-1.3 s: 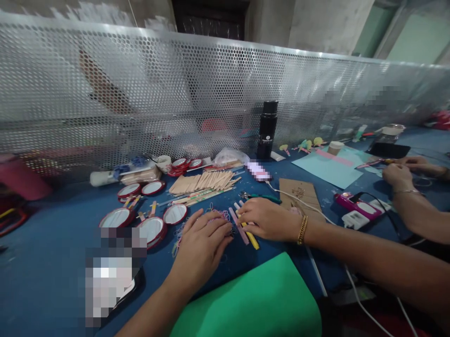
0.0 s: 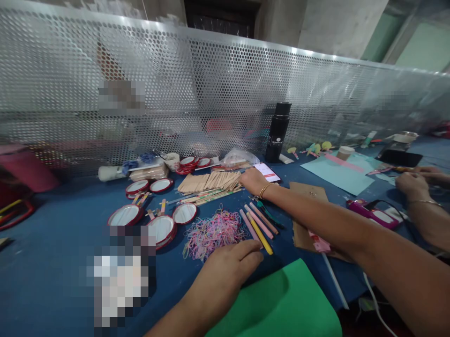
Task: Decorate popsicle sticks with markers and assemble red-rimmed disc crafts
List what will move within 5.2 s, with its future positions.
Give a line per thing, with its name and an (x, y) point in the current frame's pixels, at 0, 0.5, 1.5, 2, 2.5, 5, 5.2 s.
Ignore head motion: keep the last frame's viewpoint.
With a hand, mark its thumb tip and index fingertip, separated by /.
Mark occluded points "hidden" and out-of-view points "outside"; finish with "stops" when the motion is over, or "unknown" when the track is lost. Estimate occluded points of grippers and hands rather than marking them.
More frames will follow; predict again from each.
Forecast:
wooden popsicle stick: hidden (236, 203) (230, 216) (226, 223) hidden (236, 258) (221, 227)
lilac-pink marker: (250, 228) (250, 228) (250, 220) (246, 221) (239, 233) hidden (310, 209)
left hand: (251, 260)/(267, 260) (233, 233)/(234, 213) unknown
right hand: (240, 188)/(239, 180) (241, 208)/(240, 214) (252, 234)/(253, 222) (252, 228)/(254, 224) (246, 238)/(243, 237) unknown

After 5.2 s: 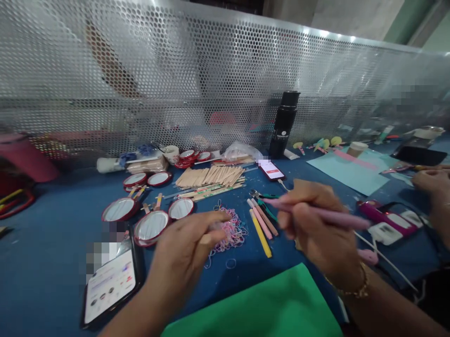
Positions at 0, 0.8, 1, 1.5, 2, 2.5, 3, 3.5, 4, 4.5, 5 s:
wooden popsicle stick: (214, 227) (197, 220) (193, 218) (230, 242) (234, 251) (251, 257) (244, 260) (235, 248) (245, 248) (236, 246) (234, 255)
lilac-pink marker: (318, 214) (259, 240) (256, 248) (267, 236) (270, 218) (268, 221) (269, 236) (257, 234) (272, 225) (296, 215) (265, 255)
left hand: (213, 228)/(221, 223) (212, 218)/(211, 221) (207, 215)/(213, 221) (243, 245)/(246, 265) (238, 237)/(246, 253) (262, 249)/(261, 266) (253, 250)/(254, 261) (243, 233)/(243, 246) (255, 242)/(250, 251) (250, 241)/(242, 241) (255, 260)/(244, 262)
right hand: (297, 200)/(277, 199) (248, 246)/(244, 241) (249, 249)/(245, 248) (242, 242)/(242, 231) (245, 228)/(252, 213) (246, 231)/(249, 216) (252, 230)/(243, 221) (246, 230)/(244, 229) (257, 217)/(252, 217) (273, 203)/(272, 208) (252, 245)/(254, 247)

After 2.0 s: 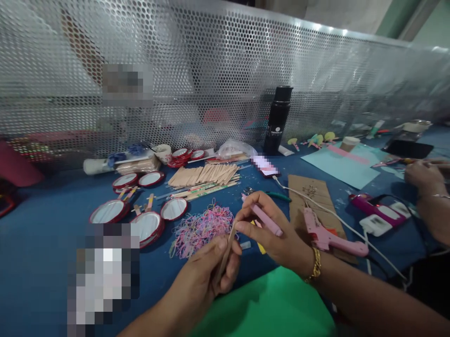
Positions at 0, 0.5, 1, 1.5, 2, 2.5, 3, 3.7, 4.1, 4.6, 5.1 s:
wooden popsicle stick: (227, 251) (244, 256) (237, 259) (228, 247) (238, 247) (229, 245) (227, 255) (237, 270) (237, 267) (237, 264) (236, 261)
lilac-pink marker: (262, 215) (260, 219) (262, 234) (250, 232) (264, 223) (287, 212) (258, 253) (254, 253) (254, 244) (251, 246) (252, 249)
left hand: (230, 236)/(239, 252) (255, 247)/(255, 264) (246, 248)/(249, 259) (236, 232)/(236, 245) (248, 240)/(244, 249) (243, 240)/(236, 240) (248, 259)/(238, 261) (256, 270)/(239, 259) (256, 268)/(240, 260) (254, 264)/(239, 255) (251, 260)/(239, 252)
right hand: (237, 227)/(245, 212) (238, 230)/(241, 215) (245, 228)/(236, 219) (239, 228)/(236, 228) (250, 216)/(245, 216) (263, 201)/(263, 206) (244, 244)/(246, 246) (235, 246)/(242, 251) (240, 233)/(246, 244) (233, 239)/(240, 245) (232, 243)/(241, 248)

